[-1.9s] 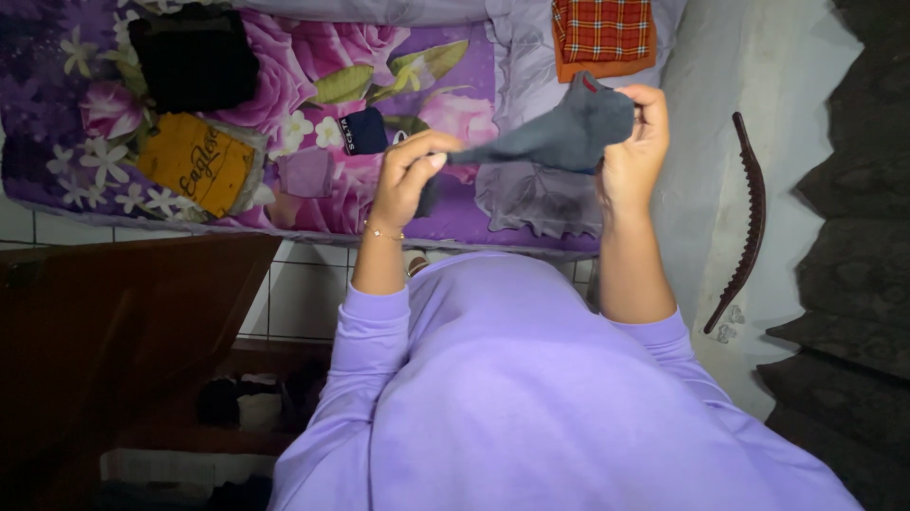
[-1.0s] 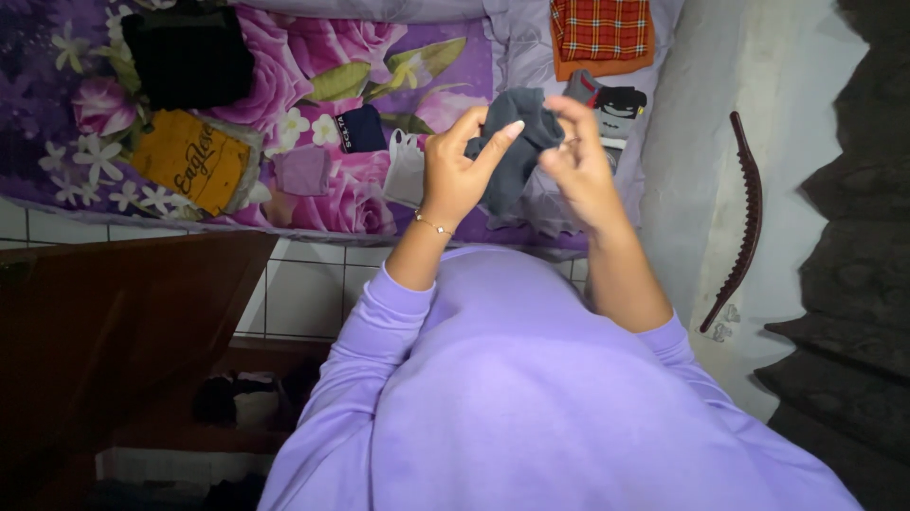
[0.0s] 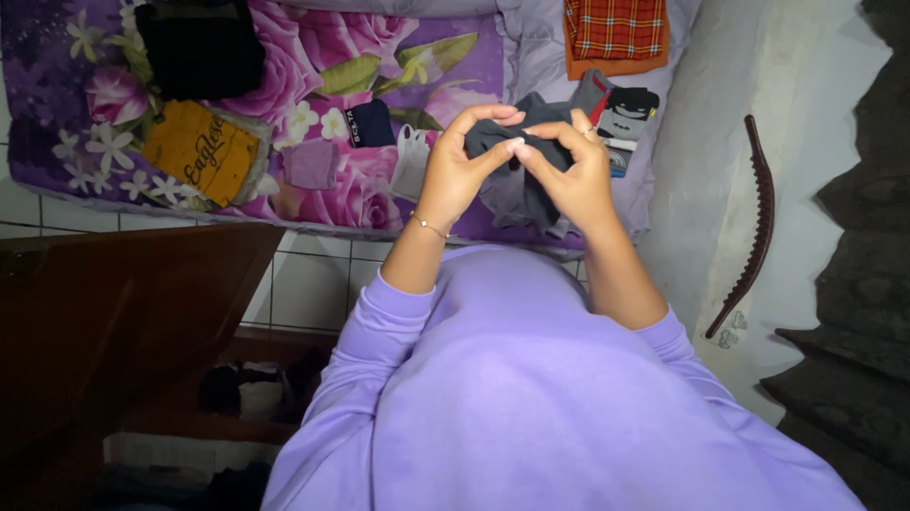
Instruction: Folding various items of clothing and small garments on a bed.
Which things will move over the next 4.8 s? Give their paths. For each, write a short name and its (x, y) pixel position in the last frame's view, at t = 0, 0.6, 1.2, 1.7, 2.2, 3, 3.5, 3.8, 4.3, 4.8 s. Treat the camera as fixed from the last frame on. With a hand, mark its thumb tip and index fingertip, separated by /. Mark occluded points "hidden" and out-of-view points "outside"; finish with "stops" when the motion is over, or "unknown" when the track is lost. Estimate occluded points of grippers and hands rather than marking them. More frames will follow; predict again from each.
dark gray socks: (533, 142) (534, 146) (583, 122) (562, 135) (528, 152) (495, 143) (499, 152) stops
left hand: (516, 144)/(506, 113) (510, 145)/(494, 112) (495, 147)/(489, 146) (500, 140)/(497, 122) (500, 138)/(493, 135) (463, 135)/(460, 120) (489, 153)/(475, 122) (494, 154)/(485, 127) (463, 140)/(463, 132) (508, 164)/(501, 137)
right hand: (531, 144)/(533, 139) (545, 138)/(550, 144) (659, 98)/(634, 83) (617, 122)/(604, 118) (576, 130)/(554, 125) (509, 160)/(512, 151) (498, 171)/(504, 151) (493, 167)/(502, 156) (543, 127)/(544, 129) (530, 145)/(538, 139)

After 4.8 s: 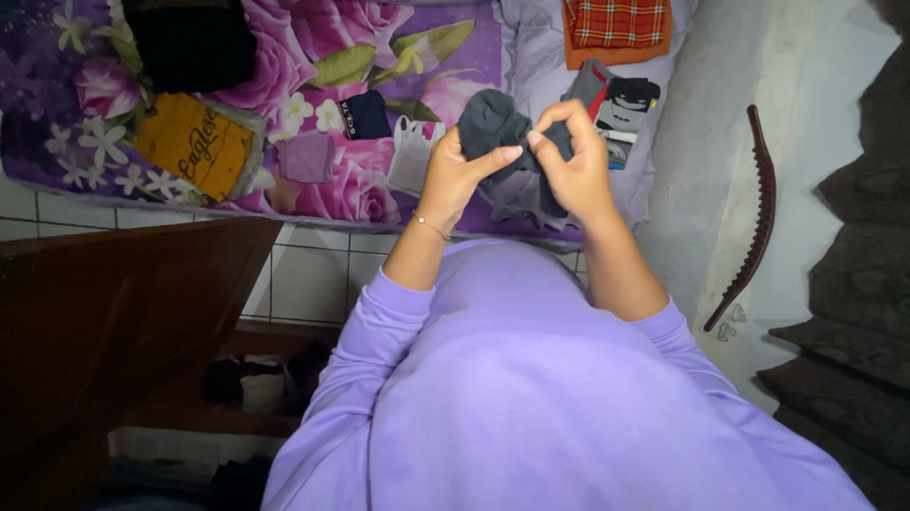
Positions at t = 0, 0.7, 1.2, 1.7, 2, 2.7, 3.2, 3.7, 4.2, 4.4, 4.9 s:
dark gray socks: (509, 143) (529, 161) (526, 168) (549, 155) (537, 176) (533, 144) (519, 158) (526, 174) (536, 196) (513, 211) (418, 214)
left hand: (514, 155)/(507, 126) (534, 172)/(516, 153) (528, 167)/(504, 143) (503, 205)/(492, 186) (515, 205)/(516, 155) (494, 135)/(495, 119) (490, 140)/(503, 128) (493, 154)/(509, 154) (496, 182)/(515, 174) (491, 208)/(488, 189) (419, 221)/(397, 202)
right hand: (537, 136)/(545, 130) (541, 123)/(537, 130) (524, 149)/(518, 142) (572, 117)/(566, 116) (539, 148)/(532, 146) (574, 108)/(576, 83) (529, 122)/(535, 119) (535, 142)/(553, 135) (527, 189)/(537, 158) (503, 207)/(519, 172) (421, 217)/(421, 207)

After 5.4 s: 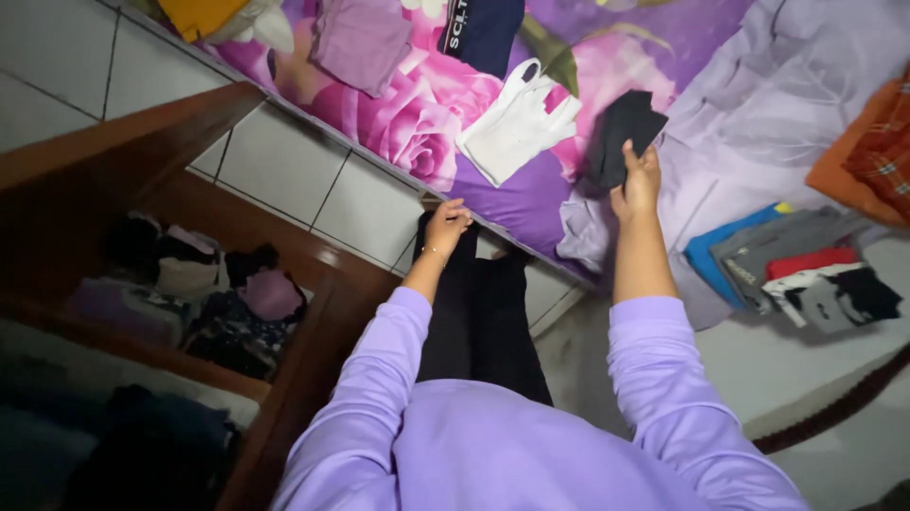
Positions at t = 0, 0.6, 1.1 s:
dark gray socks: (623, 138) (560, 229) (589, 278)
folded white tank top: (516, 125) (516, 140) (709, 90)
left hand: (470, 213)/(460, 196) (509, 153)/(502, 146) (763, 114)/(767, 93)
right hand: (624, 141)/(634, 134) (567, 228)/(568, 219) (594, 279)/(593, 269)

